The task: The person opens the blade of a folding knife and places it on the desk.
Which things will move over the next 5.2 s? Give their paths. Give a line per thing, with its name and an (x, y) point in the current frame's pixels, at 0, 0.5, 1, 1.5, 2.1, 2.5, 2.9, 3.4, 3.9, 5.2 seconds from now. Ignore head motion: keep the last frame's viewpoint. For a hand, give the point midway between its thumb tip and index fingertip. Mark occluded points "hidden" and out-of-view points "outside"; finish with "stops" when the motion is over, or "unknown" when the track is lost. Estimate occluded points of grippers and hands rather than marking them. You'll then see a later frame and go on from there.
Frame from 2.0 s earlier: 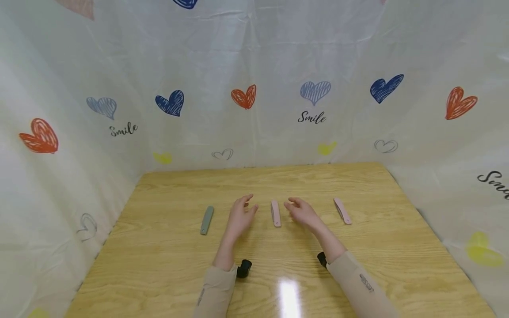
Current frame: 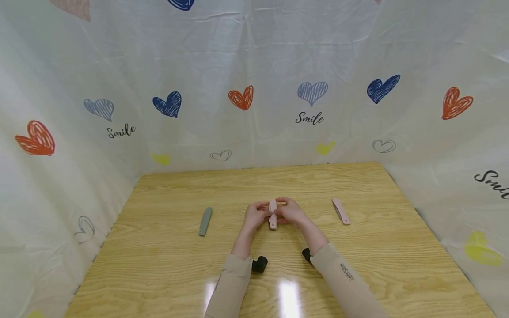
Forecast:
left hand: (269, 210) (268, 205) (268, 204) (268, 203) (269, 203) (268, 202) (267, 201) (266, 200) (264, 199) (255, 197)
right hand: (273, 206) (272, 201) (270, 202) (270, 201) (272, 199) (274, 199) (273, 199) (273, 199) (274, 199) (283, 195)

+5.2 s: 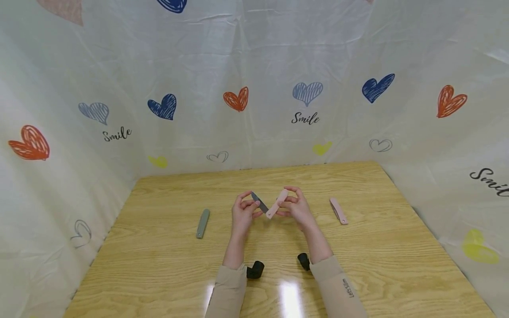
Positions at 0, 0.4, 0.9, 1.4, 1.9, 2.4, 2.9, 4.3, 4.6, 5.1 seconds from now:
pink folding knife: (274, 209) (273, 209) (272, 206) (272, 202) (271, 200) (270, 199) (270, 199) (269, 192) (270, 192) (269, 198)
left hand: (252, 198) (249, 199) (245, 199) (244, 199) (243, 201) (243, 202) (243, 203) (243, 199) (243, 201) (244, 204)
right hand: (280, 196) (281, 194) (284, 194) (286, 193) (288, 192) (289, 193) (290, 195) (290, 190) (290, 190) (289, 196)

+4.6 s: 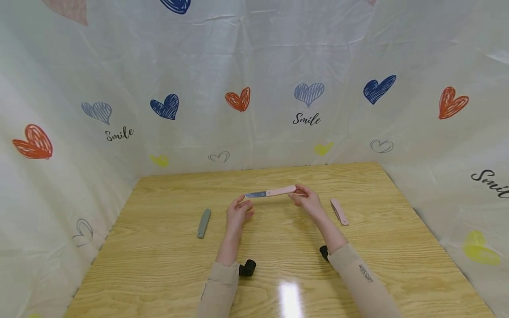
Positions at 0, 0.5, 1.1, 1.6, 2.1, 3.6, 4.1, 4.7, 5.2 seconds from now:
pink folding knife: (271, 193) (271, 199) (271, 203) (270, 205) (270, 204) (278, 204) stops
left hand: (245, 201) (245, 204) (246, 207) (245, 209) (245, 209) (223, 208) (196, 220) (187, 224) (189, 224)
right hand: (291, 190) (290, 197) (288, 204) (288, 205) (288, 204) (245, 205) (218, 213) (205, 217) (203, 222)

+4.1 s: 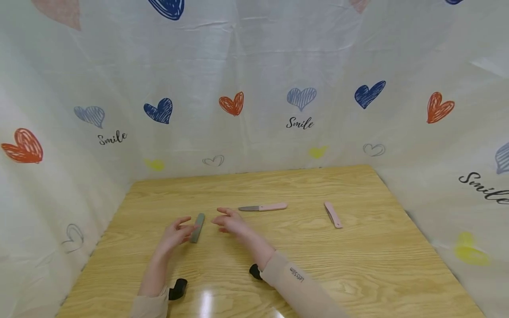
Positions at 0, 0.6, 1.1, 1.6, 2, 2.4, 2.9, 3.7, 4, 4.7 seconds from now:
green folding knife: (197, 228) (197, 228) (197, 228) (197, 229) (197, 230) (197, 230) (201, 220) (238, 213) (251, 214) (262, 218)
left hand: (190, 224) (181, 228) (182, 228) (186, 230) (188, 232) (188, 230) (194, 218) (231, 209) (246, 210) (257, 213)
right hand: (212, 216) (199, 220) (197, 225) (196, 227) (196, 228) (194, 227) (197, 213) (234, 201) (247, 203) (257, 207)

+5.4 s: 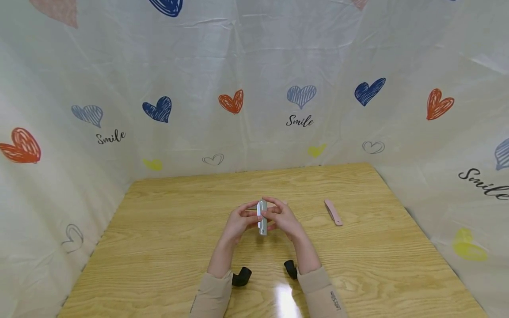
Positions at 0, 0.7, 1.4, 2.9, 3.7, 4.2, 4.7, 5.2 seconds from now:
left hand: (257, 211) (256, 210) (256, 209) (249, 203) (245, 202) (242, 203) (240, 206) (237, 208)
right hand: (260, 206) (261, 206) (261, 205) (272, 201) (278, 199) (282, 199) stops

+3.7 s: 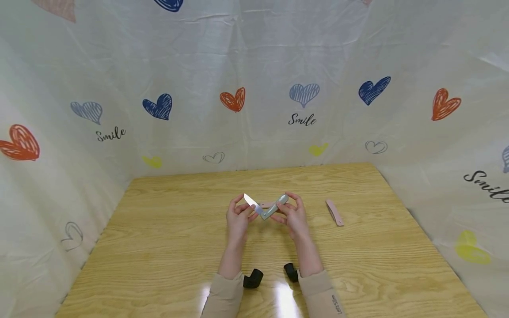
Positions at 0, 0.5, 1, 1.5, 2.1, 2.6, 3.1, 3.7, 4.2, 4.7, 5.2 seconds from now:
green folding knife: (267, 214) (267, 211) (265, 210) (264, 207) (263, 207) (264, 206) (263, 202) (264, 201) (266, 208) (265, 212) (266, 216)
left hand: (246, 202) (243, 203) (240, 206) (238, 207) (237, 209) (237, 209) (236, 208) (235, 206) (237, 215) (239, 218) (239, 222)
right hand: (280, 199) (283, 199) (283, 200) (284, 200) (284, 202) (285, 203) (284, 200) (286, 199) (289, 209) (286, 215) (284, 220)

